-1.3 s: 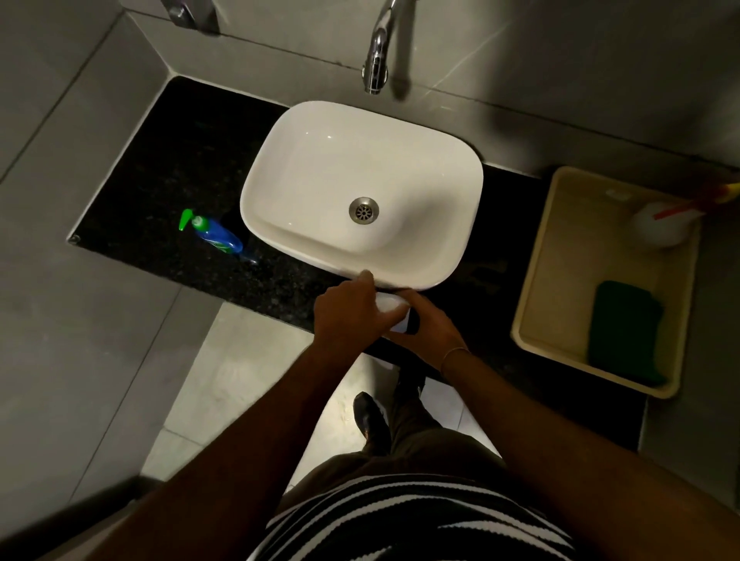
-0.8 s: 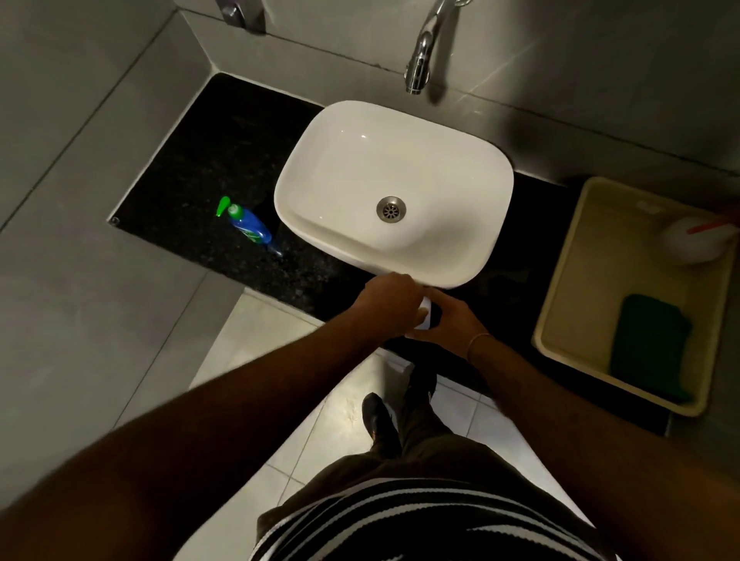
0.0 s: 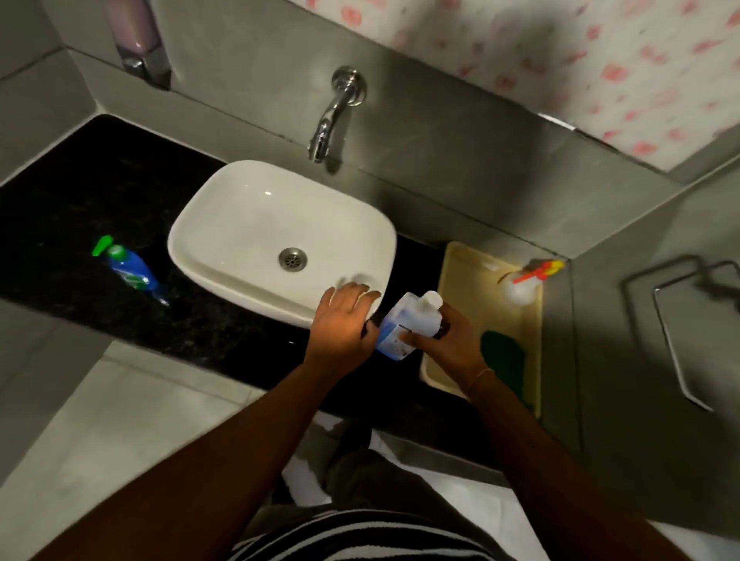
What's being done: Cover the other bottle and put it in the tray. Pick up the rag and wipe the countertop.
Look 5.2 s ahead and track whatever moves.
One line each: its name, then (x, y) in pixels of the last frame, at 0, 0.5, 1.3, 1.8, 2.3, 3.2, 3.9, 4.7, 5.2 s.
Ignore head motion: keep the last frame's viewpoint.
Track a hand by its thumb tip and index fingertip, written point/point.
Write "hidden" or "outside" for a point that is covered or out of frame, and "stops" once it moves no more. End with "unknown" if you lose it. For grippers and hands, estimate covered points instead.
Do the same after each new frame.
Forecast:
translucent bottle with blue liquid and white cap: (408, 325) (480, 284) (472, 264) stops
green rag: (504, 362) (504, 362) (504, 362) (504, 362) (507, 349) (372, 353) (242, 335) (209, 329) (343, 375)
left hand: (366, 325)/(371, 296) (446, 323)/(436, 290) (447, 354)/(429, 315) (440, 352)/(433, 310) (387, 380)/(389, 345) (230, 386)/(199, 345) (139, 389)/(127, 333) (191, 386)/(176, 337) (291, 411)/(291, 367)
right hand: (404, 335)/(420, 311) (481, 284)/(498, 273) (489, 263)/(492, 247) (501, 309)/(507, 298) (489, 368)/(501, 364) (363, 374)/(371, 355) (234, 370)/(249, 339) (216, 368)/(218, 336) (343, 423)/(344, 376)

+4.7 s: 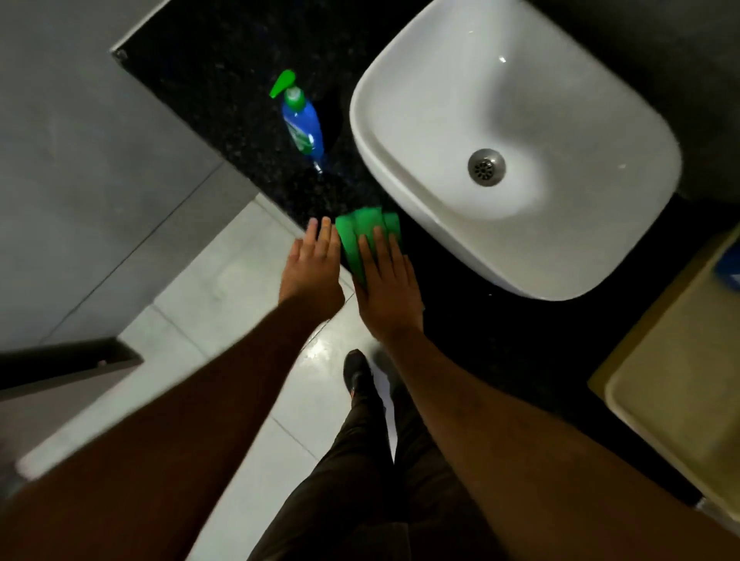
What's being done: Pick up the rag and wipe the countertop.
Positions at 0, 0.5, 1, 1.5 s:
green rag: (368, 235) (503, 349) (680, 405) outside
left hand: (330, 286)/(328, 226) (423, 357)/(437, 308) (518, 400)/(561, 336) (553, 404)/(621, 349)
right hand: (360, 277)/(370, 240) (472, 392)/(495, 344) (646, 412)/(669, 374) (701, 412)/outside

